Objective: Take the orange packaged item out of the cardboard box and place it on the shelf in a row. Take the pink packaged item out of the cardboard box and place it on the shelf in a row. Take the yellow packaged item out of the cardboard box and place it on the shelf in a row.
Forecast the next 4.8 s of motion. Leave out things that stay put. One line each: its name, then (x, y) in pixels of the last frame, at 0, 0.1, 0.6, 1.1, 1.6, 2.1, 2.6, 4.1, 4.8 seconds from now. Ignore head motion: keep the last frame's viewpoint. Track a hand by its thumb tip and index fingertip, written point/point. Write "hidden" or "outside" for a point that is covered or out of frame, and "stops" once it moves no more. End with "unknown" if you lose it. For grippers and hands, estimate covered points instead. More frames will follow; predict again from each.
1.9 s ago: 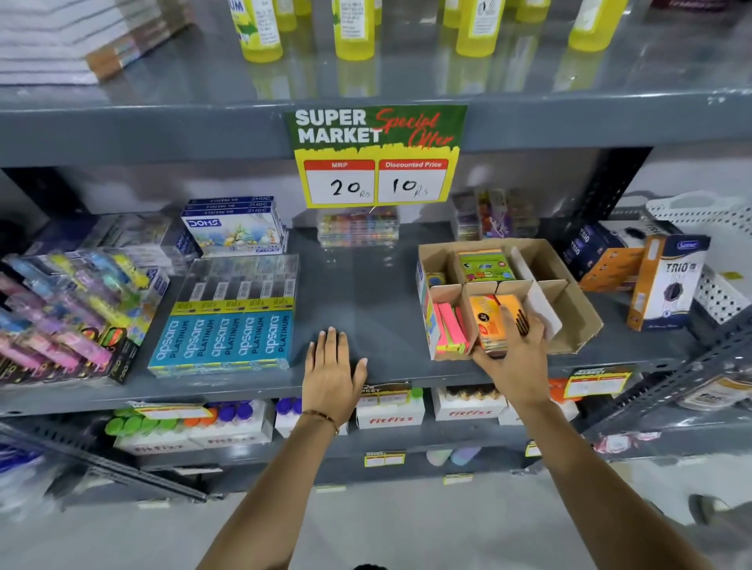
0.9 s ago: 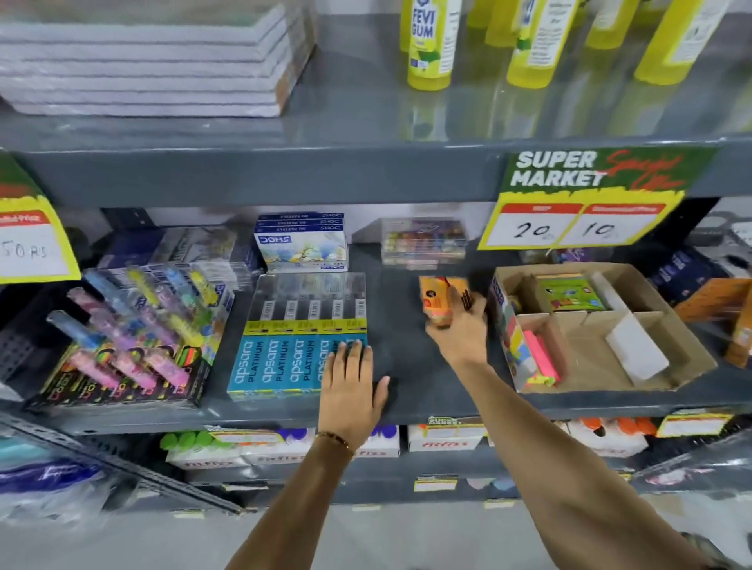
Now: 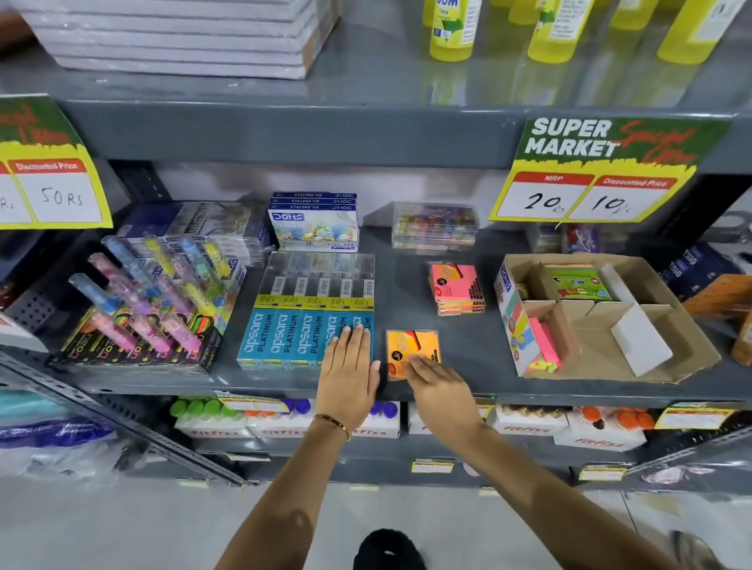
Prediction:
pink sticky note pack: (455, 282) (455, 282) (450, 284) (471, 322) (470, 353) stops
yellow sticky note pack: hidden hidden hidden (454, 285) (454, 285) (427, 284) (404, 300) stops
orange sticky note pack: hidden hidden hidden hidden hidden (458, 285) (458, 285) (413, 351) (411, 354)
right hand: (425, 419)/(412, 384) (413, 393)/(408, 373) (471, 304)/(447, 272) (493, 371)/(471, 334) (478, 318)/(466, 284) (455, 328)/(430, 303) (427, 312)/(412, 293) (420, 398)/(411, 379) (482, 312)/(457, 286)

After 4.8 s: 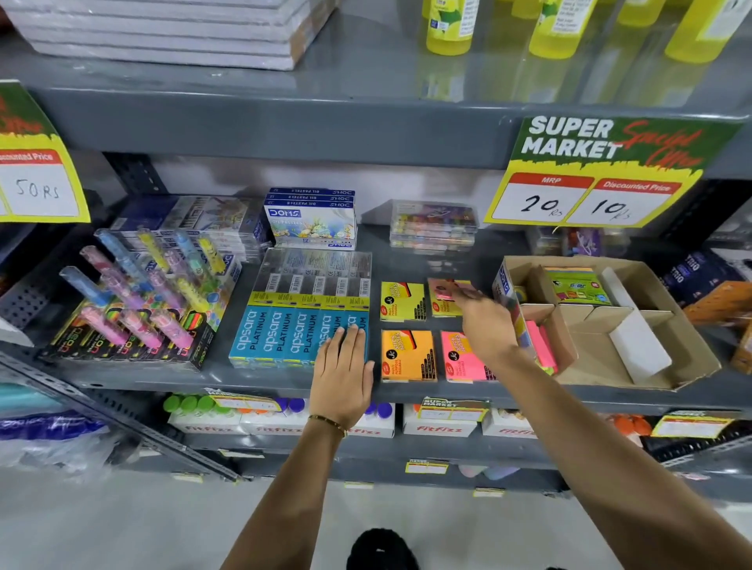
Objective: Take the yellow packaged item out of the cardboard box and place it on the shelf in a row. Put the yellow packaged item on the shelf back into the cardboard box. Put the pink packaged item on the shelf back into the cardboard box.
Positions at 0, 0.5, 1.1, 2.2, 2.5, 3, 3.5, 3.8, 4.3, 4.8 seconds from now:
pink sticky note pack: (450, 296) (468, 354) stops
yellow sticky note pack: hidden (453, 297) (451, 296) (400, 297) (403, 297) (578, 318) (659, 332) (593, 355) stops
left hand: (367, 352)/(355, 342) (367, 352)/(354, 342) (368, 351)/(355, 340) (366, 352)/(357, 337) (368, 351)/(359, 336) (444, 348)/(435, 335) (445, 352)/(434, 343) stops
right hand: (479, 314)/(454, 287) (493, 411)/(472, 372) (444, 301)/(460, 295) (373, 314)/(413, 294) (380, 314)/(415, 299) (548, 345)/(590, 314) (631, 352)/(658, 329) (554, 374)/(591, 352) (579, 386)/(594, 348) (601, 382)/(589, 358)

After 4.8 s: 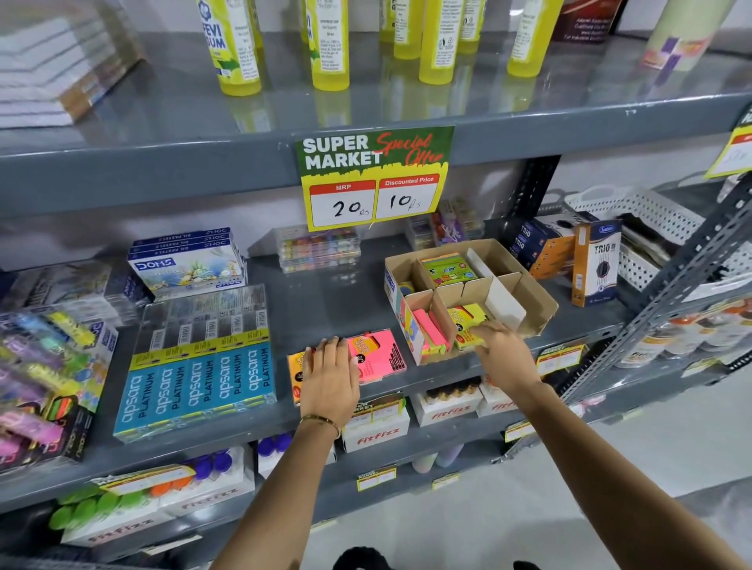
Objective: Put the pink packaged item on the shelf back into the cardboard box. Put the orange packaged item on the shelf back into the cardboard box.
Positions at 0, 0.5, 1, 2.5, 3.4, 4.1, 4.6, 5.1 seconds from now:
orange sticky note pack: (305, 375) (305, 375) (305, 375) (305, 375) (305, 375) (312, 369) (390, 301) (470, 309)
pink sticky note pack: (375, 355) (372, 352) (368, 352) (470, 319) (473, 320) (473, 320) (473, 320) hidden
left hand: (349, 359)/(342, 352) (320, 361)/(311, 355) (321, 365)/(312, 357) (386, 361)/(380, 340) (268, 352)/(262, 347) (255, 370)/(249, 366) (321, 355)/(318, 343) (361, 356)/(356, 344)
right hand: (483, 345)/(471, 327) (349, 369)/(381, 338) (351, 375)/(380, 346) (478, 346)/(473, 319) (340, 350)/(356, 325) (292, 392)/(330, 345) (382, 327)/(399, 298) (453, 331)/(473, 304)

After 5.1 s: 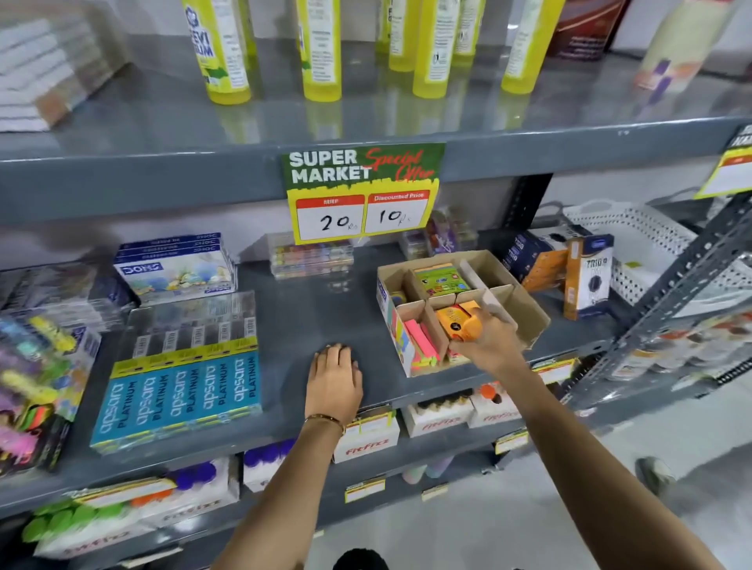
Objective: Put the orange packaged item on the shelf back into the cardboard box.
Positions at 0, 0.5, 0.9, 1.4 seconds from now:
left hand: (350, 366)/(345, 353) (350, 372)/(345, 360) (390, 355)/(372, 341) (437, 371)/(444, 346)
right hand: (444, 343)/(464, 316) (455, 322)/(464, 312) (476, 344)/(462, 318) (500, 354)/(476, 324)

